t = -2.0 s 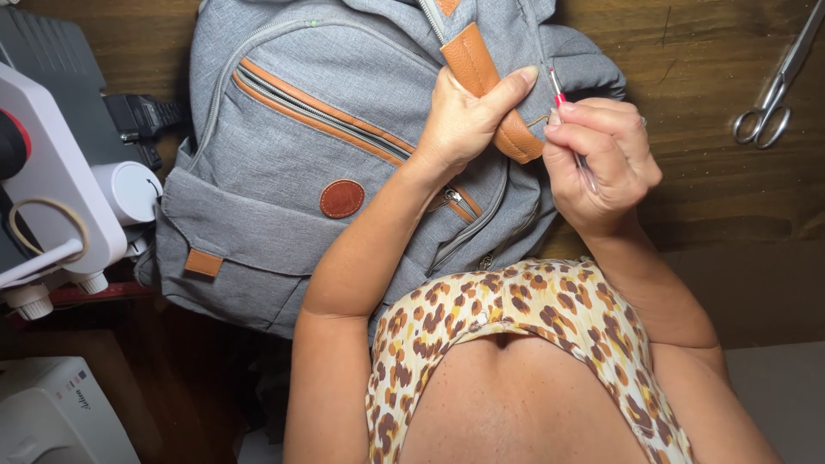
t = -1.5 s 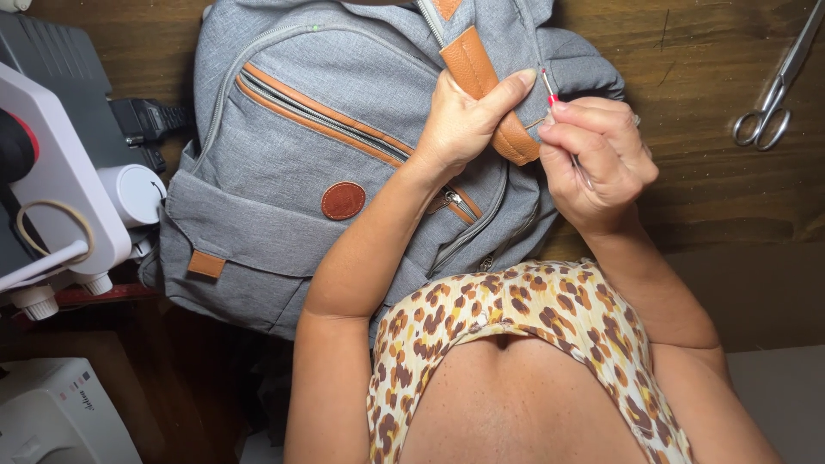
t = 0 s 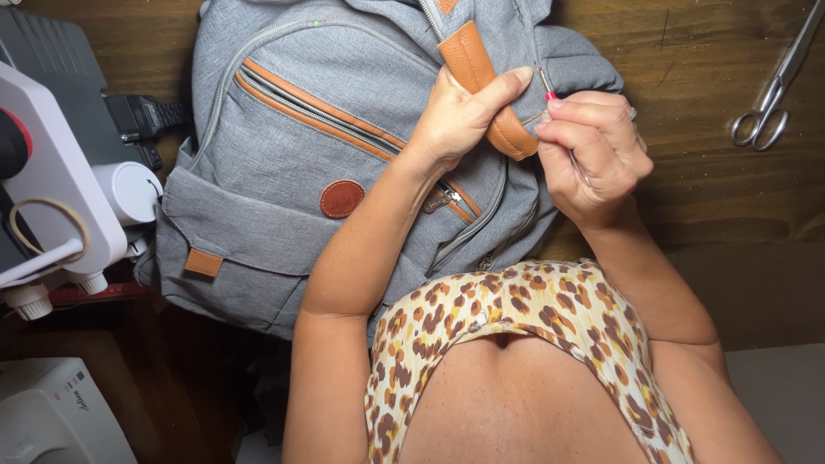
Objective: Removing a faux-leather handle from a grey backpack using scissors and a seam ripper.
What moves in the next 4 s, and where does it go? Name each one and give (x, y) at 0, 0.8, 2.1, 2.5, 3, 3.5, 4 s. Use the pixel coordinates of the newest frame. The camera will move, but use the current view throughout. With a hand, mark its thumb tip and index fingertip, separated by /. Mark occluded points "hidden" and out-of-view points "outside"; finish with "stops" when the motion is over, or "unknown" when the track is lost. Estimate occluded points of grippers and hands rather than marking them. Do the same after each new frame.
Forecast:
red-handled seam ripper: (559, 117) (561, 114) (562, 13) stops
right hand: (546, 119)/(540, 129) (556, 111)/(559, 93) outside/(554, 19) outside/(552, 15) outside/(551, 15) outside/(544, 22) outside/(554, 13)

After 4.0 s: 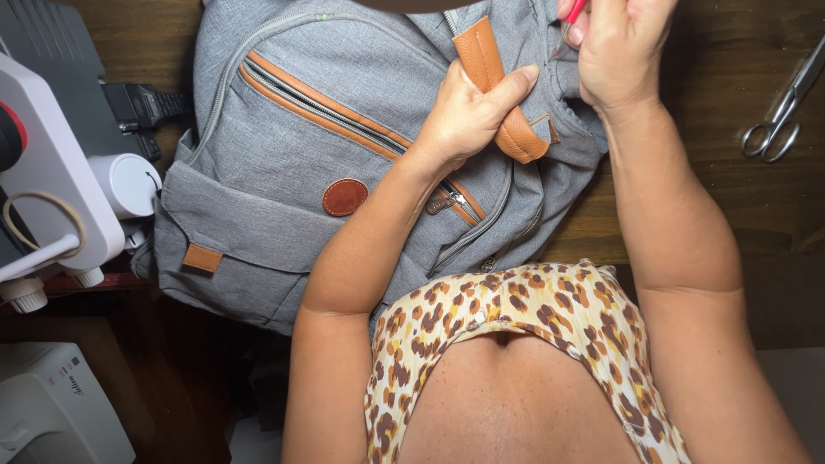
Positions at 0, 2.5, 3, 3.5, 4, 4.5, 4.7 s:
red-handled seam ripper: (576, 10) hidden hidden (544, 19) (564, 14) stops

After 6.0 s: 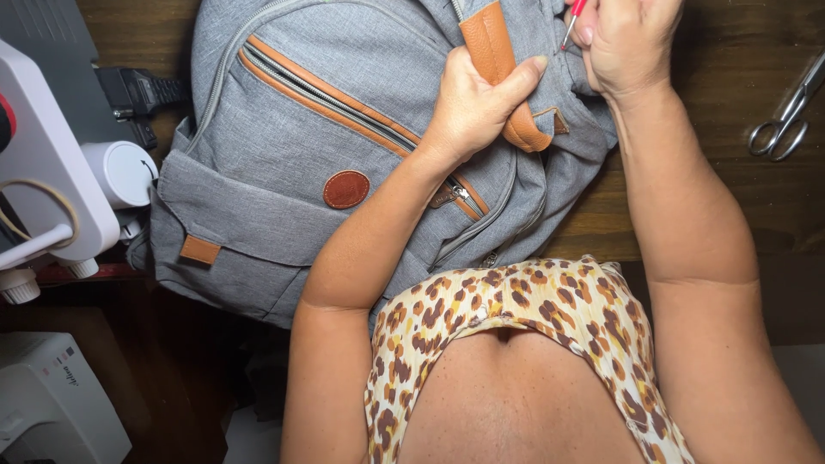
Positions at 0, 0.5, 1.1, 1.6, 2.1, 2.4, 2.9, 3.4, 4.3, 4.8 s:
red-handled seam ripper: (577, 8) (580, 5) (580, 7) (649, 78) (658, 87) (637, 102) (599, 128) (617, 92) (569, 114) (574, 110)
left hand: (541, 60)/(490, 89) (541, 59)/(488, 88) (539, 60)/(488, 88) (548, 90)/(500, 90) (541, 90)/(486, 88) (548, 75)/(514, 87) (545, 68)/(496, 92) (544, 73)/(496, 97) (542, 67)/(497, 86) (543, 66)/(496, 86)
right hand: outside/(602, 24) outside/(608, 14) outside/(587, 11) (580, 87)/(604, 40) (653, 65)/(647, 73) outside (591, 129)/(590, 118) (585, 78)/(602, 76) (570, 126)/(577, 101) (581, 126)/(581, 98)

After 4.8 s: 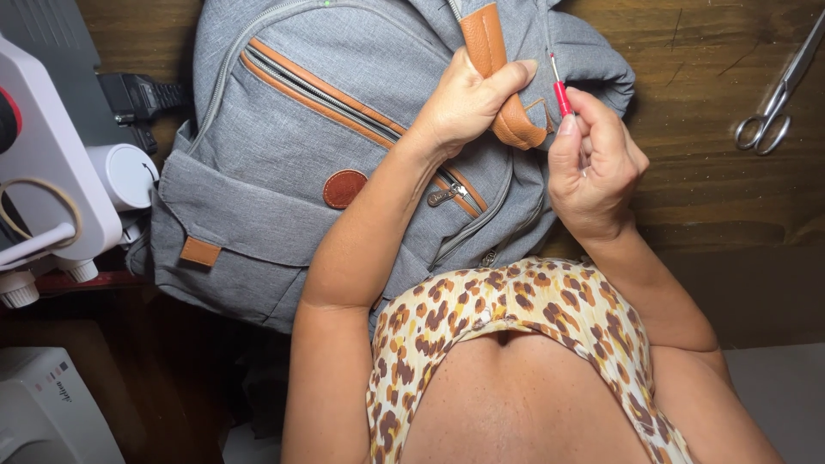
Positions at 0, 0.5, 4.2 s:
red-handled seam ripper: (565, 106) (580, 86) (545, 33)
right hand: (572, 121)/(571, 94) (586, 86)/(588, 71) (559, 13)/(562, 50)

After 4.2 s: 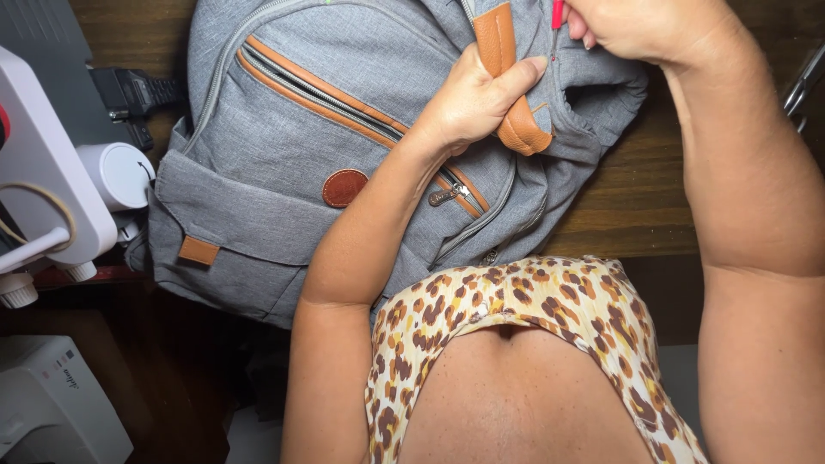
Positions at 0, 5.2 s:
left hand: (540, 62)/(498, 79) (540, 38)/(494, 72)

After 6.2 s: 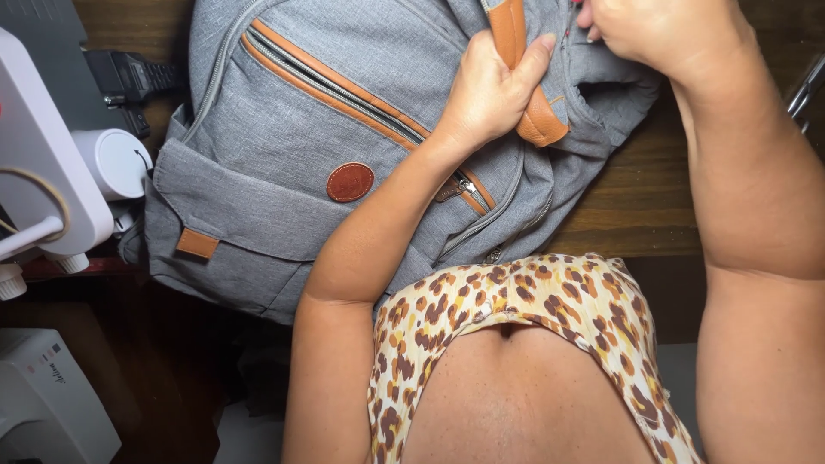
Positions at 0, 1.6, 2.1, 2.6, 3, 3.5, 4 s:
red-handled seam ripper: (575, 5) hidden hidden (564, 16) (568, 13) (578, 15) (592, 17)

